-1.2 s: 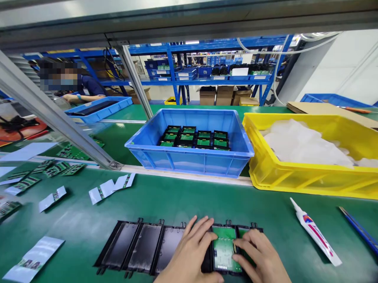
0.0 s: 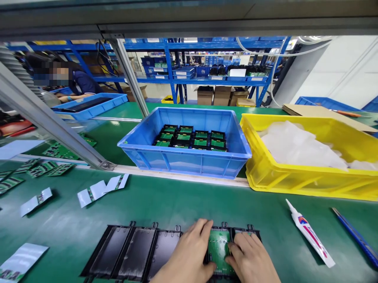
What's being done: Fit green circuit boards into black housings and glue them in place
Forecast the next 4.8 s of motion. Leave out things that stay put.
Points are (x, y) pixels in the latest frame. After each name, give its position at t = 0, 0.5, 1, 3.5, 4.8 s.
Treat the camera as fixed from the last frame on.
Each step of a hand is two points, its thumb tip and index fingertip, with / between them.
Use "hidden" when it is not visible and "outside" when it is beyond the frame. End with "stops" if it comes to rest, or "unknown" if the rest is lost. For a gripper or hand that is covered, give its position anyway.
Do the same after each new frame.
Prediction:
green circuit board: (220, 251) (221, 251) (221, 251) hidden (217, 244)
green circuit board: (21, 264) (21, 264) (21, 264) (146, 255) (186, 265)
left hand: (207, 268)/(212, 223) (201, 263)/(211, 221) (202, 263)/(212, 221) (131, 247)/(161, 241) outside/(186, 229)
right hand: (228, 247)/(230, 253) (228, 248)/(230, 253) (227, 247)/(230, 255) (172, 269)/(167, 244) (204, 266)/(196, 264)

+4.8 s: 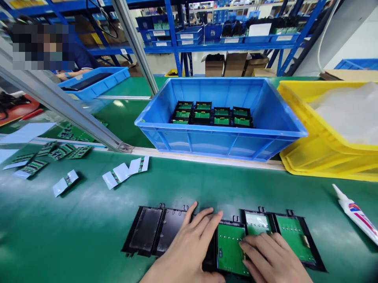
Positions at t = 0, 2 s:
left hand: (223, 276)/(226, 213) (213, 253)/(225, 230)
right hand: (252, 252)/(239, 246) (239, 245)/(237, 246)

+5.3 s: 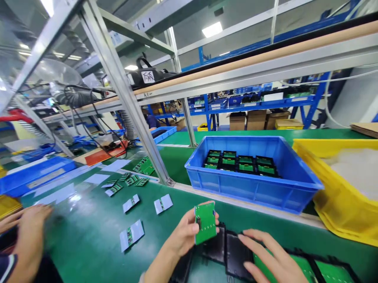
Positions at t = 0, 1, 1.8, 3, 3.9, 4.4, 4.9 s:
green circuit board: (205, 222) (234, 279) (239, 257) (232, 260) stops
black housing: (215, 245) (215, 245) (216, 261) (209, 271) stops
black housing: (239, 256) (239, 256) (231, 248) (226, 246) (226, 251) (227, 250) (227, 254)
left hand: (198, 224)/(210, 203) (227, 237)/outside outside/(228, 236) outside/(226, 255) outside/(228, 252) (219, 274)/(226, 238) (220, 272)/(225, 239)

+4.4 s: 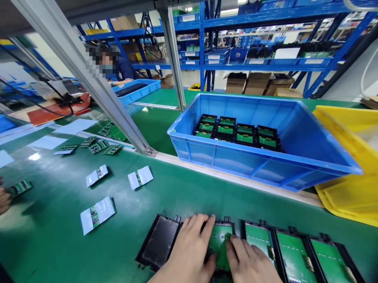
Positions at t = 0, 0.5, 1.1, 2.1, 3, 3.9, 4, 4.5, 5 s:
green circuit board: (221, 247) (219, 246) (221, 245) (219, 235) stops
green circuit board: (140, 178) (140, 178) (140, 178) (153, 183) (188, 236) (197, 252) (195, 257) (193, 254) (192, 250)
black housing: (194, 262) (194, 262) (194, 262) (194, 262) (194, 262) (194, 255) (194, 256) (192, 255) (192, 251)
black housing: (221, 248) (219, 248) (221, 247) (219, 235) stops
left hand: (206, 257)/(215, 218) (207, 256)/(215, 219) (209, 256)/(217, 223) (148, 178)/(158, 173) (149, 237)/(187, 203) outside/(178, 214) outside/(179, 215) outside/(183, 224) outside/(188, 244)
right hand: (234, 249)/(227, 243) (239, 250)/(226, 241) (241, 256)/(225, 241) (223, 255)/(209, 244) (206, 246)/(199, 240) (209, 262)/(204, 251) (206, 264)/(202, 256) (207, 254)/(199, 254) (205, 248)/(196, 249)

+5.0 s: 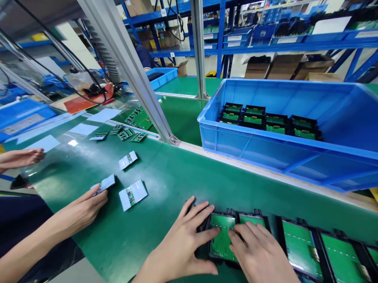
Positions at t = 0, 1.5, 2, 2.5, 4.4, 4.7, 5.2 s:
green circuit board: (223, 237) (222, 236) (221, 237) (220, 232) (253, 231) stops
green circuit board: (133, 195) (133, 195) (133, 195) (133, 195) (169, 205) (222, 251) (231, 231)
black housing: (185, 217) (185, 217) (185, 217) (185, 217) (185, 217) (198, 223) (223, 234)
black housing: (223, 237) (222, 237) (221, 238) (220, 234) (253, 231) stops
left hand: (219, 280)/(221, 230) (219, 265)/(221, 234) (221, 268)/(221, 238) (220, 267)/(221, 241) (157, 222)/(174, 192) (222, 275)/(243, 249) outside/(213, 198)
right hand: (242, 237)/(230, 236) (236, 242)/(223, 234) stops

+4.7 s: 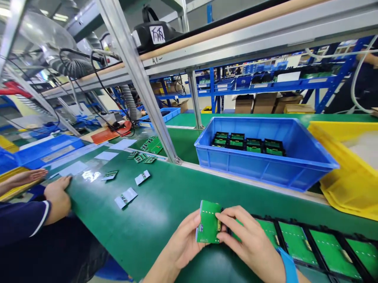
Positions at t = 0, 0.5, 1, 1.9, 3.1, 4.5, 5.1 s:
green circuit board: (267, 233) (267, 233) (267, 233) (267, 233) (267, 233) (264, 232) (294, 239)
green circuit board: (243, 228) (243, 228) (243, 228) (243, 228) (243, 228) (241, 232) (261, 234)
green circuit board: (210, 222) (217, 216) (213, 221) (214, 224) (215, 223) (216, 223) (216, 219)
black housing: (196, 220) (216, 234) (217, 230) (216, 231) (216, 231) (217, 229) (214, 223)
black housing: (267, 233) (267, 233) (267, 233) (267, 233) (267, 233) (272, 242) (260, 238)
left hand: (204, 215)/(217, 210) (208, 251)/(206, 196) (207, 249)/(205, 199) (206, 247)/(213, 218) (205, 229)/(213, 206) (225, 257)/(222, 226) (226, 242)/(226, 226)
right hand: (222, 229)/(215, 218) (230, 220)/(224, 215) (222, 219)/(219, 222) (219, 217)/(219, 224) (228, 228)/(222, 229) (251, 226)/(239, 214) (240, 278)/(240, 231)

